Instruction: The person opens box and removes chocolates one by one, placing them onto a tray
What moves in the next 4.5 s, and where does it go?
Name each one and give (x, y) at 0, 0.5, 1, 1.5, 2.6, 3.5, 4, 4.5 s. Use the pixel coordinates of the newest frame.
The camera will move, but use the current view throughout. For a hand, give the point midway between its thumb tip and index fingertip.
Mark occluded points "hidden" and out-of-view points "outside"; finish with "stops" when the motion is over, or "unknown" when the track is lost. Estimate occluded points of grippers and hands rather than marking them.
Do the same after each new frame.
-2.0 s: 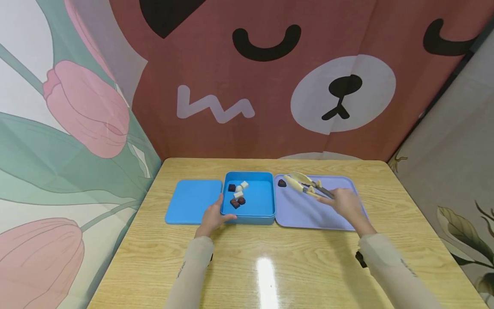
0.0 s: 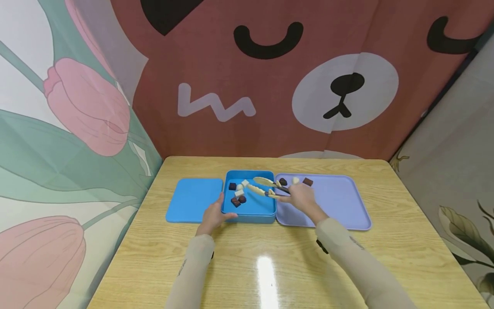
yellow-tipped tongs: (270, 189) (265, 189) (263, 189) (263, 188) (268, 190) (270, 189) (275, 189) (282, 189)
white square chocolate: (245, 183) (245, 183) (245, 183) (245, 182) (248, 184) (249, 182) (252, 179) (257, 178)
right hand: (288, 202) (281, 201) (278, 201) (278, 200) (284, 202) (289, 203) (295, 204) (303, 206)

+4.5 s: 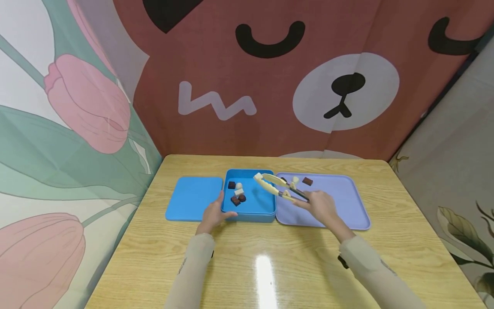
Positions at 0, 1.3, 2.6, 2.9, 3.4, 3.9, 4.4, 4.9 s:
yellow-tipped tongs: (283, 188) (307, 199) (308, 204) (308, 204) (308, 204) (307, 199) (301, 196) (294, 193)
white square chocolate: (258, 177) (282, 184) (285, 192) stops
right hand: (303, 205) (326, 218) (327, 220) (327, 220) (327, 221) (325, 217) (321, 214) (313, 211)

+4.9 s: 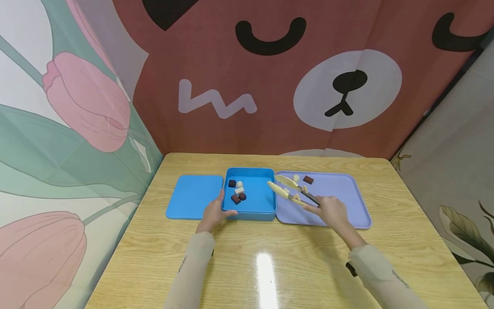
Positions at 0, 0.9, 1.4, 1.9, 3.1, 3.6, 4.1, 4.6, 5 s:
yellow-tipped tongs: (294, 192) (278, 194) (273, 196) (269, 198) (264, 200) (264, 201) (264, 200) (266, 198) (269, 197)
right hand: (314, 210) (297, 210) (293, 211) (288, 212) (281, 211) (281, 212) (282, 211) (284, 209) (288, 209)

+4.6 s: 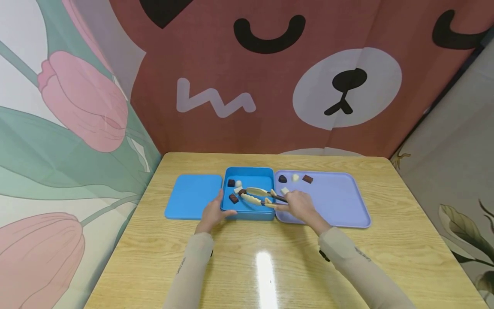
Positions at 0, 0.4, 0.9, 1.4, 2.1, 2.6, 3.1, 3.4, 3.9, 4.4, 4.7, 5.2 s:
yellow-tipped tongs: (266, 198) (268, 197) (273, 196) (278, 195) (295, 193) (309, 194) (318, 198) (321, 202) (323, 204) (322, 205) (323, 205) (319, 202)
round dark chocolate: (242, 192) (245, 189) (248, 188) (253, 186) (269, 180) (283, 179) (293, 183) (297, 186) (300, 190) stops
right hand: (284, 209) (288, 209) (293, 210) (298, 210) (312, 209) (327, 212) (336, 217) (340, 219) (341, 222) (341, 223) (342, 223) (339, 220)

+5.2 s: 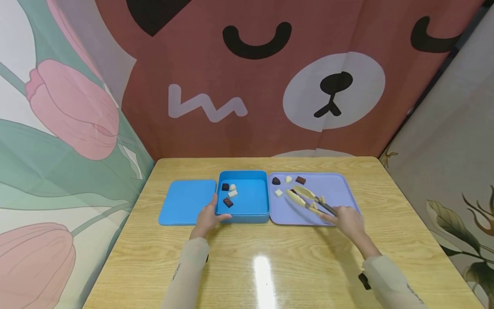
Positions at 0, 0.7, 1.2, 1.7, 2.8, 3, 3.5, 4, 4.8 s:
yellow-tipped tongs: (312, 202) (300, 199) (293, 198) (283, 200) (264, 206) (261, 206) (252, 206) (248, 205) (245, 205)
right hand: (331, 219) (320, 217) (312, 217) (302, 217) (282, 219) (279, 219) (271, 217) (265, 216) (261, 215)

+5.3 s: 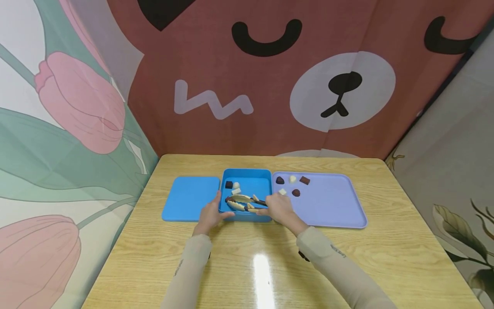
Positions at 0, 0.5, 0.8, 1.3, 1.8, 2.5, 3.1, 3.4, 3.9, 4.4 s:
yellow-tipped tongs: (249, 204) (250, 202) (255, 201) (261, 198) (267, 196) (282, 194) (295, 192) (301, 191) (310, 193) (319, 198)
rectangular brown chocolate: (229, 199) (230, 196) (233, 194) (238, 189) (244, 185) (258, 181) (271, 177) (277, 176) (286, 178) (295, 183)
right hand: (266, 214) (268, 212) (273, 213) (280, 210) (286, 210) (299, 210) (313, 210) (318, 209) (328, 212) (337, 217)

